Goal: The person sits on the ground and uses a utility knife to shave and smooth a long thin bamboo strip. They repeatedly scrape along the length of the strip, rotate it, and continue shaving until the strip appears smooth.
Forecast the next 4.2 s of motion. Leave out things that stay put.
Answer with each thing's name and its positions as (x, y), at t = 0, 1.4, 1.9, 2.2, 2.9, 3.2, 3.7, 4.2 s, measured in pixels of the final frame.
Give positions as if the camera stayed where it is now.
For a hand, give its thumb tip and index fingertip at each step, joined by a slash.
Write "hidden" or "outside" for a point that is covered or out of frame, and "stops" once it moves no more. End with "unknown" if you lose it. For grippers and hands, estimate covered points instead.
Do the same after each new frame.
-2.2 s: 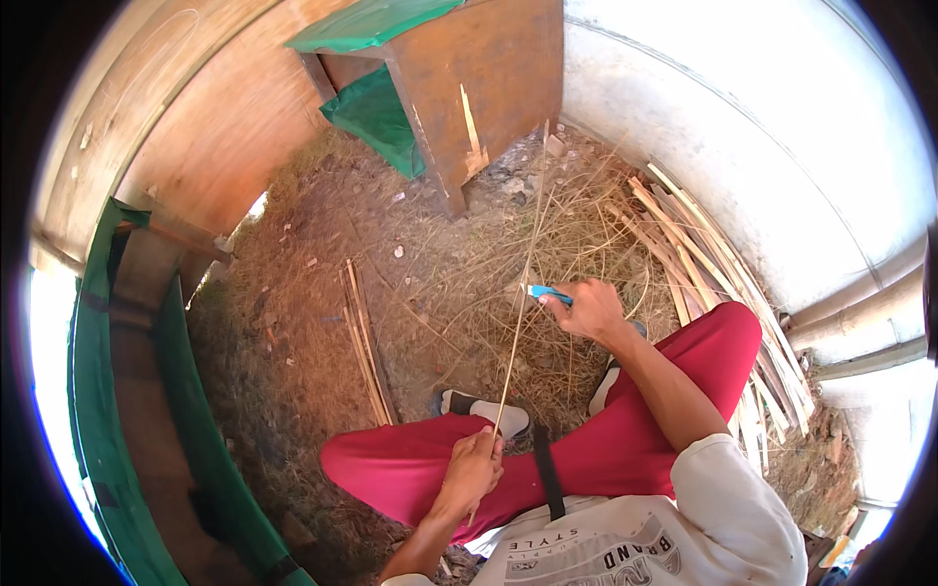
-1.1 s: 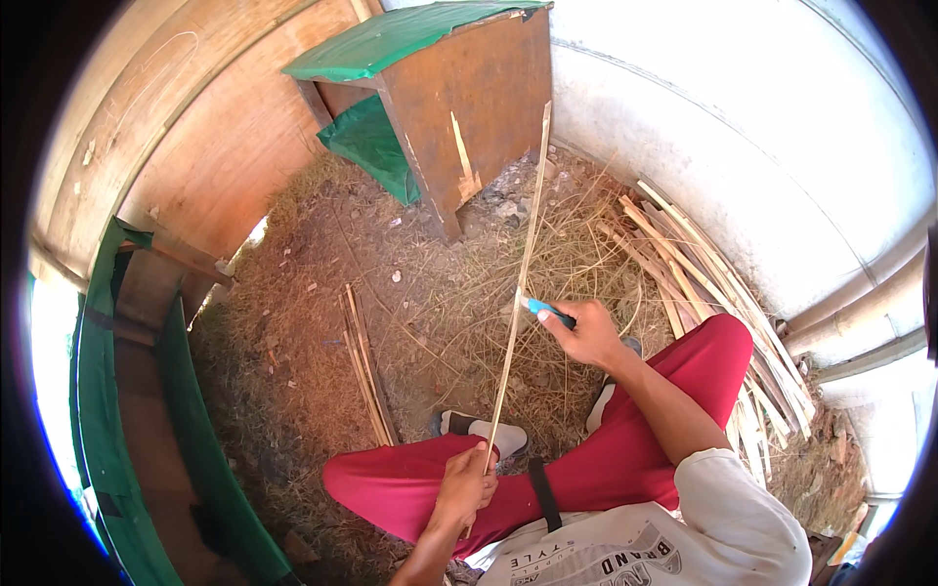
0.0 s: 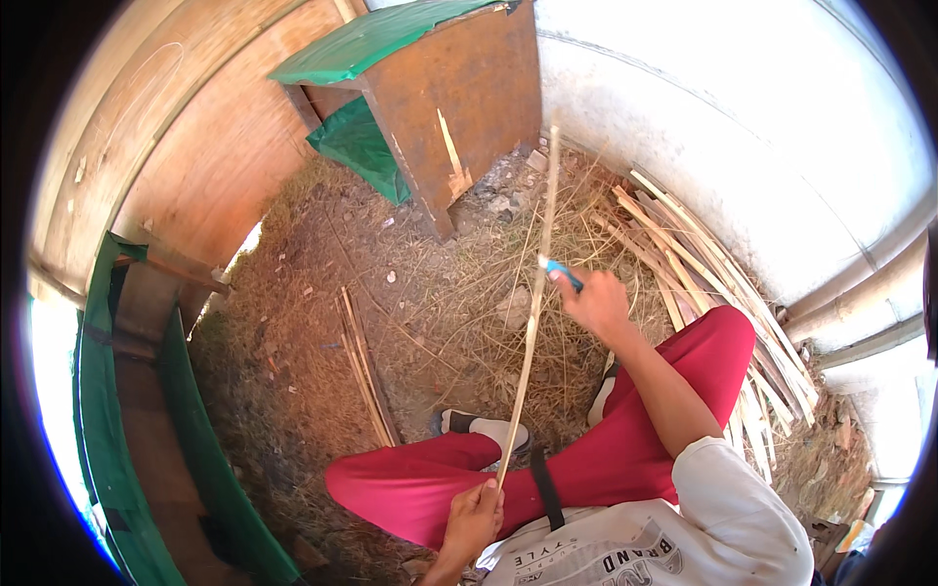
long thin bamboo strip: (533, 315) (545, 326) (516, 296) (526, 320) (509, 313) (508, 316) (507, 316) (505, 333)
blue utility knife: (563, 274) (587, 261) (553, 294) (547, 294) (526, 333) (526, 331) (526, 327) (531, 322)
left hand: (489, 482)/(497, 507) (475, 497)/(483, 520) (487, 470)/(479, 464) (501, 466)/(492, 451) (493, 442)/(514, 452) (492, 457)/(510, 467) (497, 466)/(511, 478) (475, 465)/(497, 475)
right hand: (561, 273)/(570, 276) (572, 262)/(584, 272) (526, 292)/(527, 298) (518, 295)/(519, 302) (525, 339)/(532, 330) (523, 338)/(534, 329) (522, 337)/(531, 325) (523, 340)/(524, 328)

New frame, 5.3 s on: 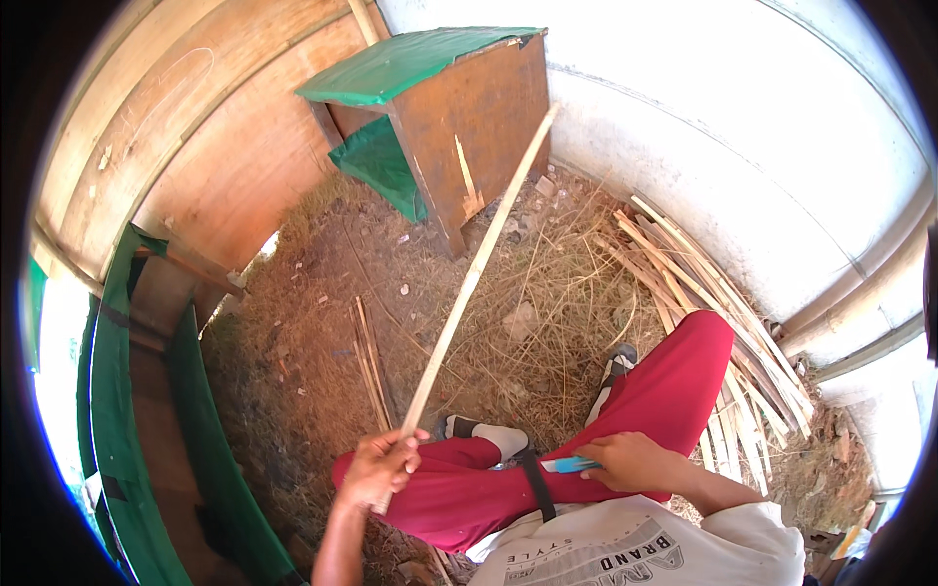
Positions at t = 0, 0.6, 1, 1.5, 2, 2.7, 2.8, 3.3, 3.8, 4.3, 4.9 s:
long thin bamboo strip: (462, 300) (404, 282) (363, 104) (400, 168) (418, 170) (450, 167) (458, 166) (450, 172) (461, 181) (450, 174) (481, 157)
blue utility knife: (572, 464) (596, 477) stops
machete with long steel blade: hidden hidden hidden hidden hidden hidden hidden hidden hidden (706, 449) (615, 157)
left hand: (413, 441)/(426, 439) (277, 314)/(278, 311) unknown
right hand: (584, 475)/(577, 453) (510, 292)/(516, 271) (392, 169)/(419, 179) (424, 236)/(437, 243) (753, 278)/(758, 269) (657, 475)/(663, 474) (659, 476)/(665, 476) (661, 478)/(666, 478) (666, 484)/(664, 484) (709, 449)/(705, 459) (684, 245)/(669, 244)

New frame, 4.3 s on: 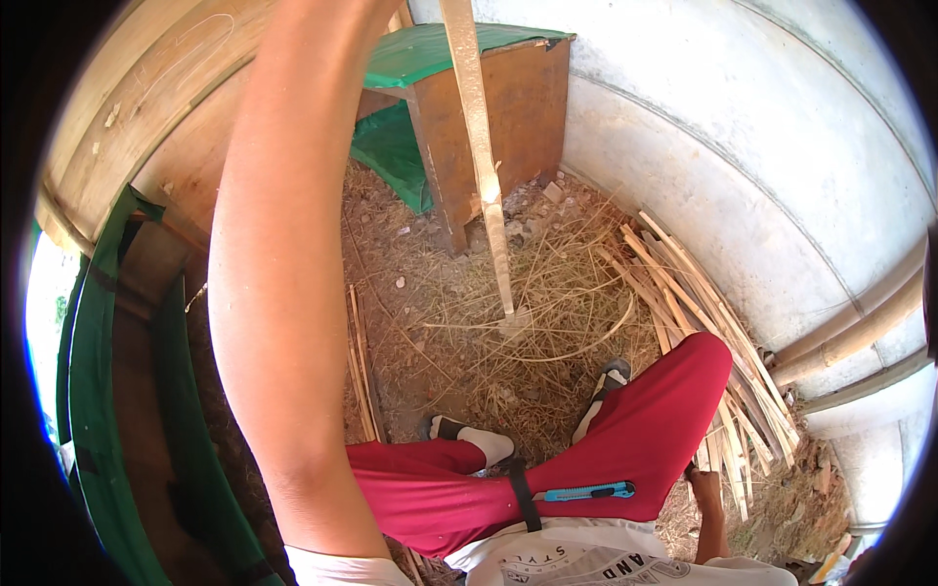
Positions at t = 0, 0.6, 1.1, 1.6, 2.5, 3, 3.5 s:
long thin bamboo strip: (484, 164) (521, 150) (523, 140) (527, 152) (552, 149) (489, 183) (493, 167)
machete with long steel blade: (690, 470) (642, 170) (546, 112) (498, 116) (519, 133) (455, 149) (457, 138)
right hand: (693, 471)/(688, 480) (703, 267)/(686, 264) (587, 181)/(577, 123) (551, 214)/(548, 147) (583, 211)/(564, 165) (550, 241)/(527, 188) (538, 236)/(522, 178)

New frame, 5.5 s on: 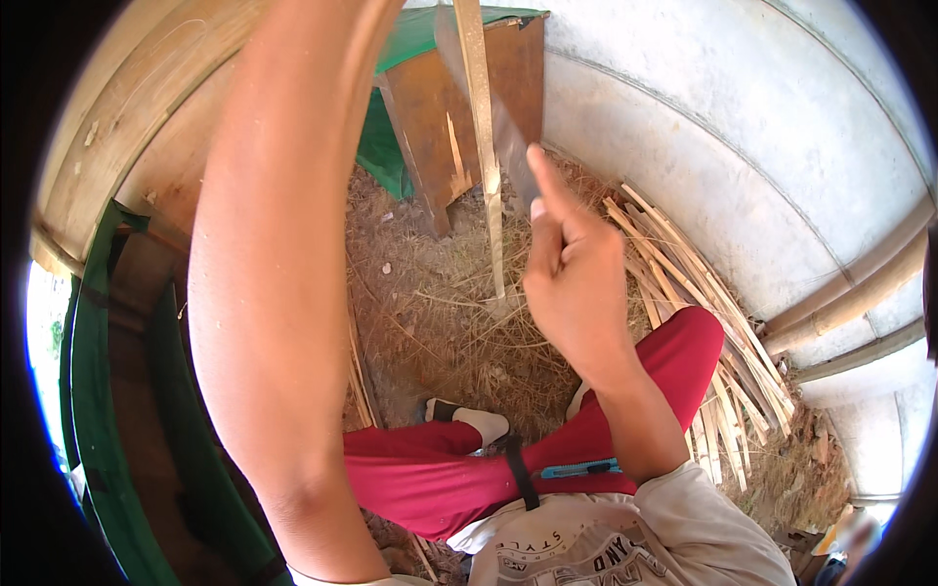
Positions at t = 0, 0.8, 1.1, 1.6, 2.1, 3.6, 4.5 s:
long thin bamboo strip: (487, 151) (493, 156) (503, 133) (497, 137) (495, 135) (480, 126) (485, 133)
machete with long steel blade: (503, 129) (480, 134) (493, 136) (473, 134) (469, 131) (459, 122) (462, 128)
right hand: (542, 225)/(547, 146) (556, 222)/(539, 174) (555, 205)/(566, 183) (546, 190)/(571, 201) (546, 189)/(575, 198) (547, 162)/(562, 185) (528, 196)/(520, 167)

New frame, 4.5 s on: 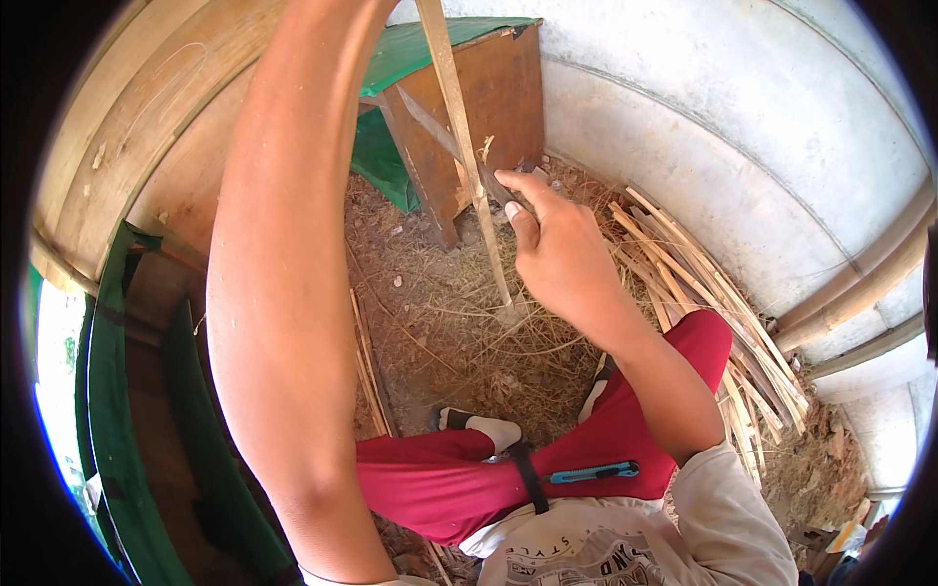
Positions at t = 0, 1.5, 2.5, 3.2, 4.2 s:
long thin bamboo strip: (467, 155) (482, 141) (452, 131) (461, 139) (467, 159)
machete with long steel blade: (453, 146) (462, 174) (457, 151) (449, 155) (469, 191)
right hand: (520, 209)/(512, 181) (513, 153)/(555, 166) (517, 218)/(525, 228) (522, 174)/(530, 190) (538, 277)/(520, 221)

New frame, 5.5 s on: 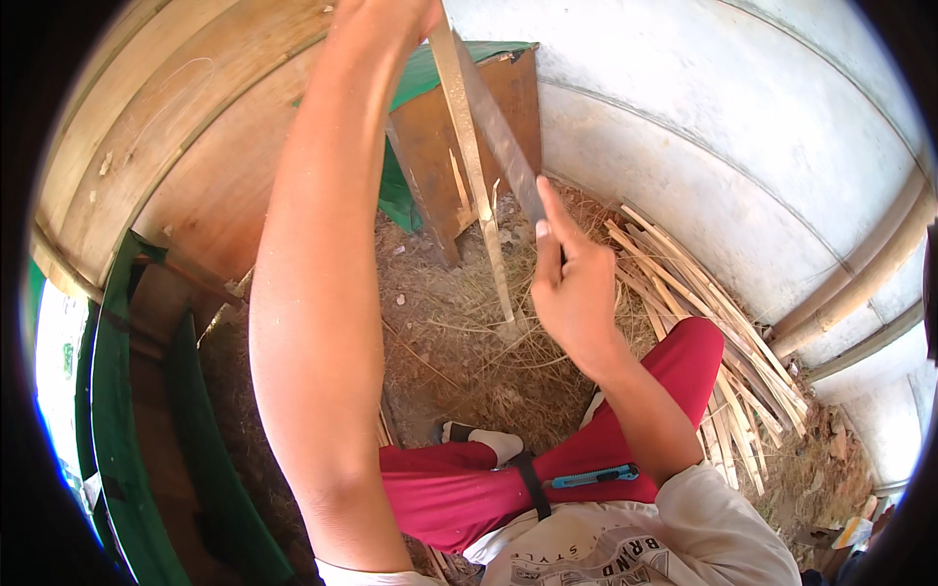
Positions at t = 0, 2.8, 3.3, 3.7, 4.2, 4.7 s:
long thin bamboo strip: (473, 168) hidden hidden hidden (436, 188) (432, 178)
machete with long steel blade: (504, 144) (496, 278) (508, 324) (532, 342) (526, 315) (490, 174)
right hand: (543, 247)/(544, 185) (514, 324)/(513, 288) (529, 357)/(524, 328) (552, 373)/(545, 348) (540, 338)/(538, 333) (536, 245)/(530, 219)

